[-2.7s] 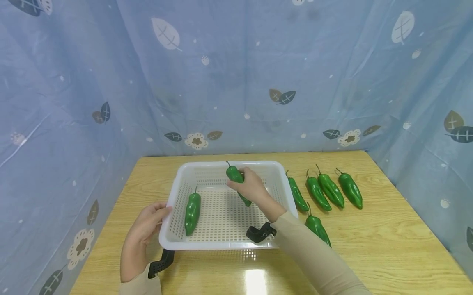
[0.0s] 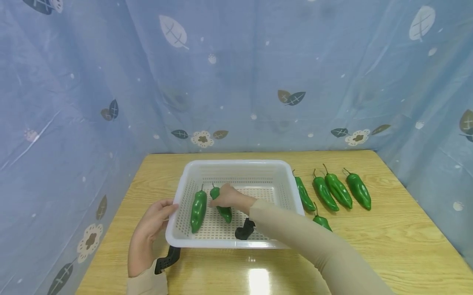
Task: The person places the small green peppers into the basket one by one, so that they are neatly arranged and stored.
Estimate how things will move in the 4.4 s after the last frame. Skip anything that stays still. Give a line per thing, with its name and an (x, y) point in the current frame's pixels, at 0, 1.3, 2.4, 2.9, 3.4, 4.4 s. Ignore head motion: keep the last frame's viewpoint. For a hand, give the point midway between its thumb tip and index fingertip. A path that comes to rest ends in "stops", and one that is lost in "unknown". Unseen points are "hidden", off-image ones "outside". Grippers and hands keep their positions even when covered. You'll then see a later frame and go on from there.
green pepper: (222, 205) (217, 210) (213, 212) stops
right hand: (214, 205) (213, 199) (212, 200) (210, 203) (211, 200) (241, 178)

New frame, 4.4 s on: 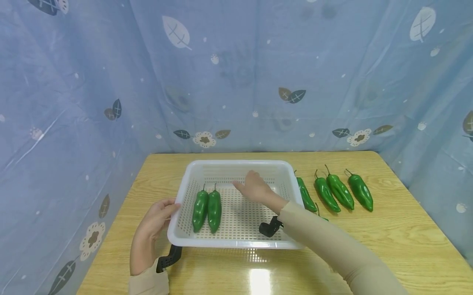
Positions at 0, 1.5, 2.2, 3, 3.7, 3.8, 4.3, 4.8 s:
green pepper: (325, 220) (325, 220) (325, 220) (325, 220) (329, 235) stops
right hand: (243, 178) (307, 172) (323, 199) (329, 221) (327, 228) stops

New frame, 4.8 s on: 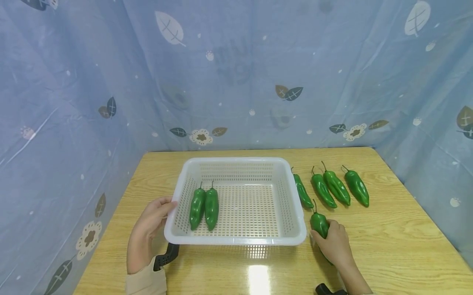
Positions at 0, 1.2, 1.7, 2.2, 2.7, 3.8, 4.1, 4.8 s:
green pepper: (324, 237) (327, 225) (328, 207) (314, 191) (299, 179) (246, 184) (238, 188) (231, 198)
right hand: (323, 228) (327, 215) (329, 196) (313, 179) (298, 168) (242, 180) (234, 187) (226, 199)

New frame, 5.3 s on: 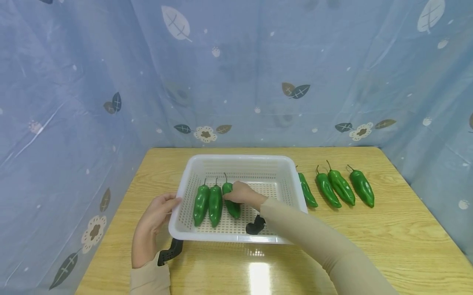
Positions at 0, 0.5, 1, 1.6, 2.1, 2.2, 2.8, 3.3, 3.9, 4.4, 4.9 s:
right hand: (228, 200) (226, 200) (226, 199) (230, 196) (245, 177) (248, 175) (261, 160) (285, 151) (318, 153) (345, 162) (365, 167)

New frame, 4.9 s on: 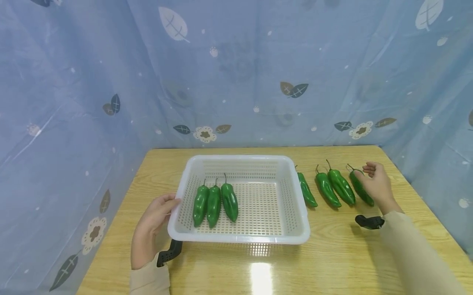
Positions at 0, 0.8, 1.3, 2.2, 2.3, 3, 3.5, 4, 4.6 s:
green pepper: (361, 188) (363, 187) (362, 186) (366, 185) (365, 185) (364, 177) (352, 166) (334, 155) (306, 149)
right hand: (365, 166) (367, 178) (364, 179) (365, 179) (365, 179) (364, 170) (350, 158) (330, 146) (301, 142)

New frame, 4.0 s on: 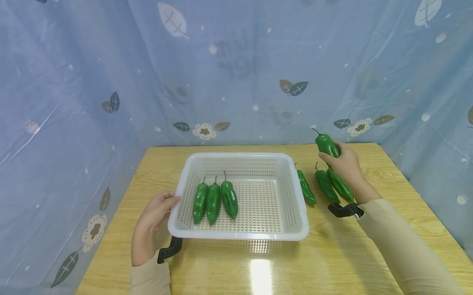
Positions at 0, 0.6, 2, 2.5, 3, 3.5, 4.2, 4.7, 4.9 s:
green pepper: (333, 154) (305, 149) (254, 180) (250, 186) (247, 189) (246, 193) (243, 197) stops
right hand: (330, 144) (300, 141) (247, 180) (244, 186) (242, 191) (242, 194) stops

